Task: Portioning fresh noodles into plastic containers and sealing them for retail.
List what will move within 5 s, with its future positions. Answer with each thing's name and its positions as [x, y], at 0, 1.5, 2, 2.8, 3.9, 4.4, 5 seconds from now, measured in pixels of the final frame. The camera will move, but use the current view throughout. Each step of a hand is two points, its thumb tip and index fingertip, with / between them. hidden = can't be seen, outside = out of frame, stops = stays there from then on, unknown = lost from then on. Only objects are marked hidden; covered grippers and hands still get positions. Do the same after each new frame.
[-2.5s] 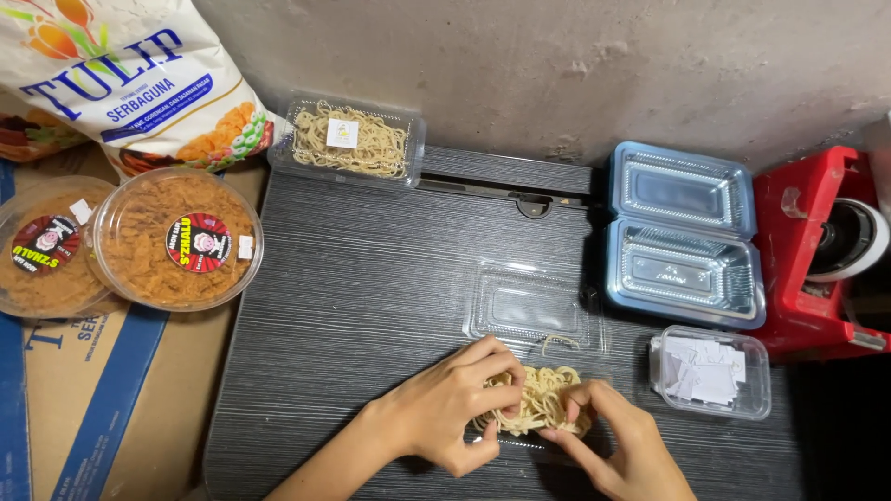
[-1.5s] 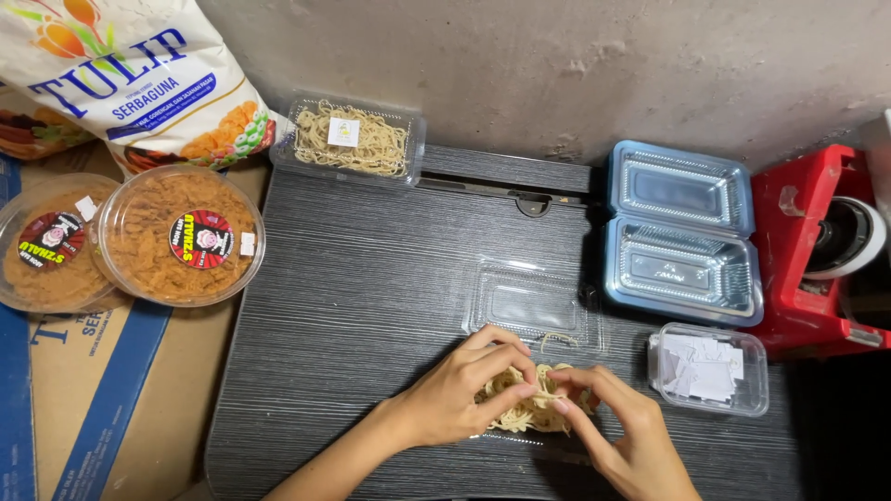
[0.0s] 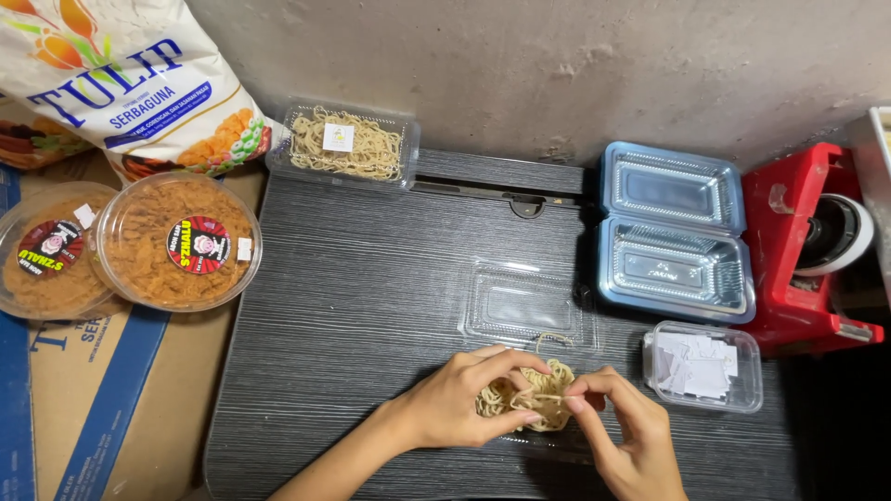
portion of fresh noodles: [529, 397] [526, 400] [526, 400] [529, 398] [527, 400] [527, 403] [511, 405]
left hand: [533, 421]/[547, 372] [534, 414]/[542, 383] [533, 409]/[545, 381] [524, 391]/[531, 382] [513, 381]/[518, 360] [518, 421]/[522, 388] [496, 382]/[518, 360]
right hand: [571, 399]/[568, 398] [569, 398]/[566, 398] [566, 394]/[563, 394] [586, 401]/[582, 401] [550, 372]/[553, 360] [532, 428]/[548, 406] [483, 417]/[508, 383]

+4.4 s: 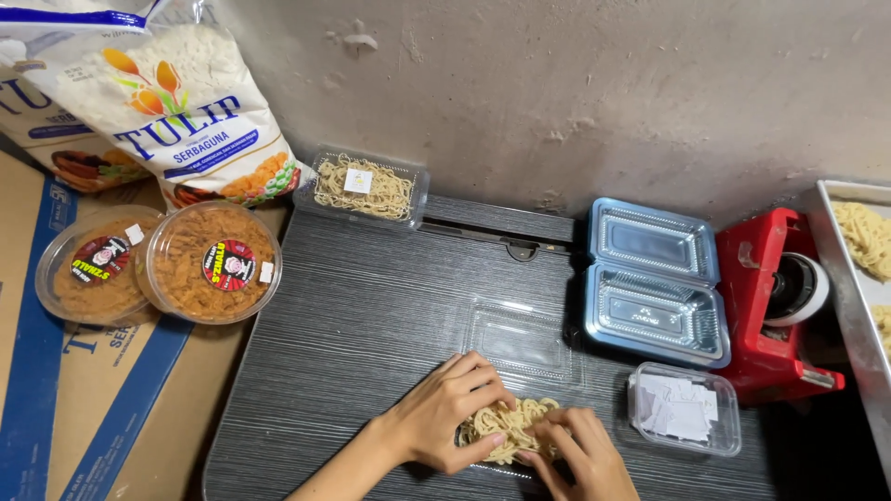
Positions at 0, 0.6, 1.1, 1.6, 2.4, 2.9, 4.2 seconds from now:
left hand: [502, 440]/[508, 411] [483, 399]/[504, 383] [485, 408]/[503, 391] [498, 443]/[503, 418] [483, 440]/[502, 411] [494, 456]/[519, 392] [496, 450]/[510, 447]
right hand: [518, 455]/[533, 434] [471, 443]/[497, 411] [487, 435]/[498, 430] [533, 431]/[520, 421] [515, 435]/[512, 424] [520, 459]/[528, 410] [555, 467]/[549, 454]

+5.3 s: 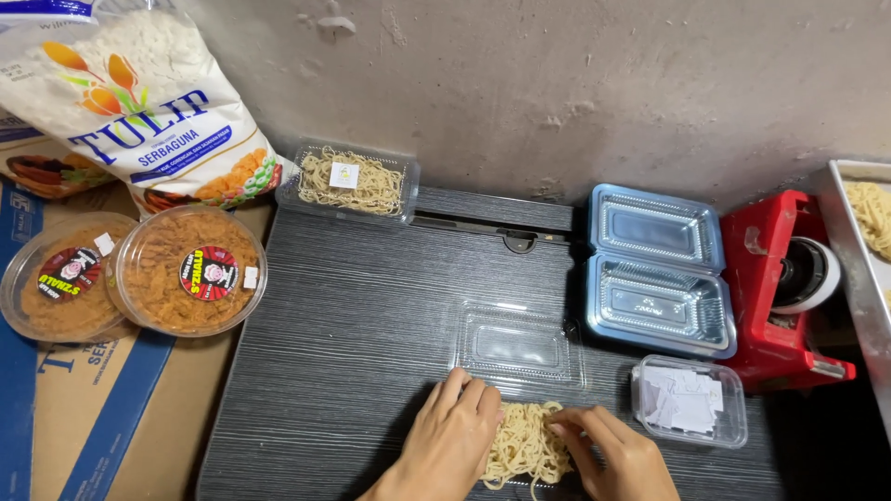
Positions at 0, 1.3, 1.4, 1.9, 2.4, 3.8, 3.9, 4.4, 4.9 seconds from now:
left hand: [500, 417]/[492, 410] [523, 476]/[510, 429] [511, 447]/[507, 439] [497, 403]/[499, 390] [521, 443]/[512, 440] [498, 429]/[489, 418] [498, 433]/[489, 417] [513, 479]/[505, 436] [489, 442]/[487, 423]
right hand: [557, 428]/[554, 420] [527, 475]/[537, 442] [535, 461]/[543, 453] [577, 419]/[562, 407] [546, 460]/[544, 451] [540, 414]/[522, 385] [533, 408]/[507, 383] [554, 441]/[541, 412] [573, 469]/[570, 457]

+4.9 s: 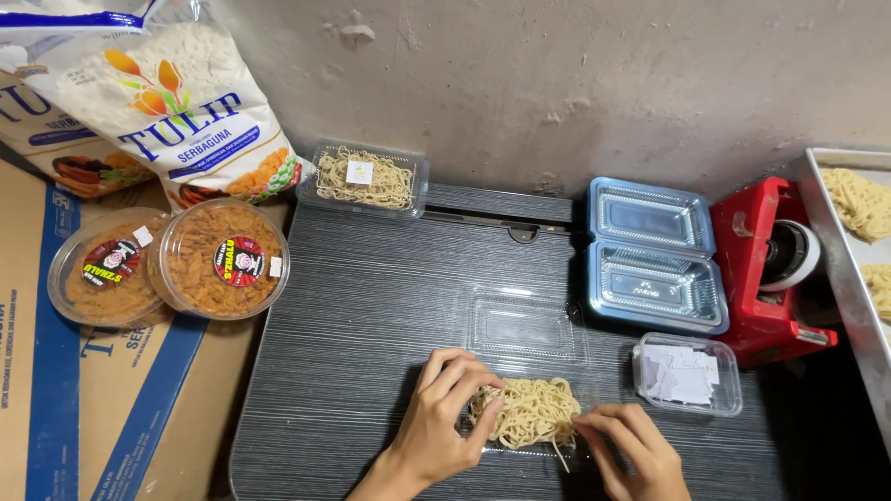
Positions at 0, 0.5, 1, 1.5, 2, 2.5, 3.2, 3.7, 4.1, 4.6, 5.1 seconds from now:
clear plastic clamshell container: [523, 370] [523, 370] [519, 380] [520, 425] [535, 403] [534, 345] [557, 341] stops
portion of fresh noodles: [526, 413] [532, 414] [525, 416] [524, 428] [538, 402] [540, 342] [561, 338] [573, 338] stops
piece of clear tape: hidden hidden hidden hidden hidden hidden hidden hidden [799, 318] [818, 322] [806, 332]
left hand: [503, 404]/[500, 389] [533, 461]/[517, 412] [470, 378]/[456, 336] [426, 400]/[461, 416] [518, 396]/[485, 397] [519, 327]/[494, 324] [554, 341]/[536, 332] [816, 322]/[778, 306] [813, 318]/[806, 320] [821, 319]/[818, 321] [812, 318]/[819, 327]
right hand: [581, 433]/[577, 422] [585, 448]/[580, 439] [597, 410]/[592, 370] [644, 410]/[619, 374] [597, 421]/[589, 391] [589, 354]/[589, 319] [688, 407]/[687, 398] [760, 413]/[758, 403] [771, 410]/[768, 401] [821, 334]/[818, 328] [805, 343]/[787, 341]

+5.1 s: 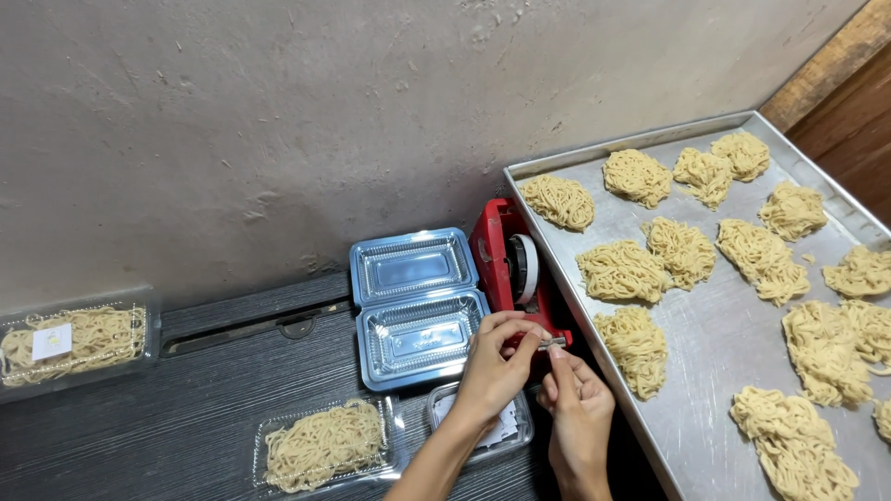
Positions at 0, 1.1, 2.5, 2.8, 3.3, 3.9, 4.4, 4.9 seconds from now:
clear plastic clamshell container: [326, 447] [326, 447] [326, 447] [326, 447] [316, 459] [316, 457] [311, 458] [253, 436]
portion of fresh noodles: [324, 445] [324, 445] [324, 445] [324, 445] [311, 460] [313, 457] [309, 458] [250, 436]
piece of clear tape: [547, 342] [548, 348] [471, 421] [352, 440] [327, 447] [330, 443] [364, 414] [346, 435]
left hand: [540, 332]/[550, 337] [548, 338]/[545, 336] [460, 430]/[462, 415] [341, 448]/[337, 441] [331, 449]/[332, 438] [325, 453]/[321, 448] [295, 457]/[330, 418] [251, 443]/[267, 418]
right hand: [554, 351]/[543, 353] [549, 357]/[540, 363] [496, 426]/[476, 418] [377, 473]/[361, 436] [343, 464]/[321, 451] [344, 449]/[335, 436] [368, 421]/[370, 412] [346, 441]/[347, 441]

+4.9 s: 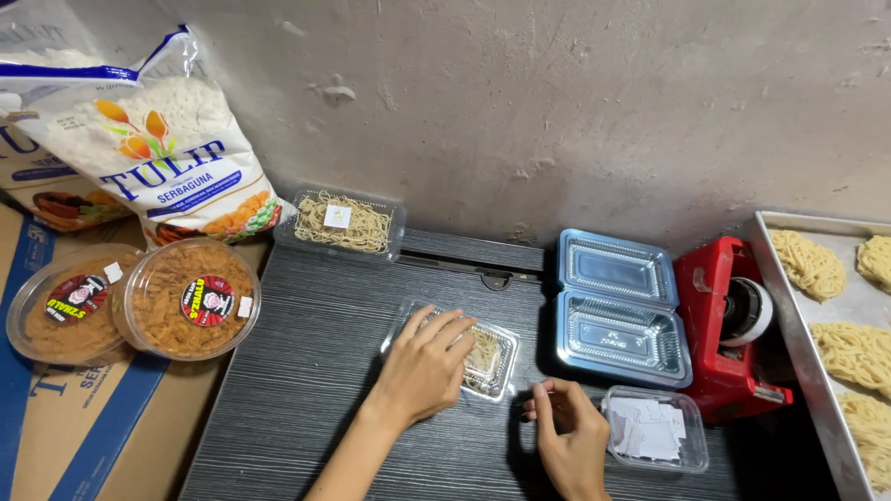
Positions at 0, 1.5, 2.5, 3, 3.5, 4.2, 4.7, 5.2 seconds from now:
clear plastic clamshell container: [452, 352] [463, 365] stops
portion of fresh noodles: [457, 351] [461, 360] [463, 360] [463, 361] [463, 362] stops
left hand: [461, 357]/[476, 342] [532, 398]/[516, 332] [534, 400]/[538, 356] [534, 400]/[533, 373] [534, 400]/[530, 373] [531, 401]/[531, 372] [520, 409]/[525, 356] [509, 393]/[505, 366]
right hand: [537, 390]/[535, 392] [541, 375]/[533, 381] [542, 375]/[534, 381] [540, 378]/[532, 380] [553, 393]/[539, 376] [544, 386]/[529, 376] [535, 373]/[523, 387] [554, 368]/[534, 415]

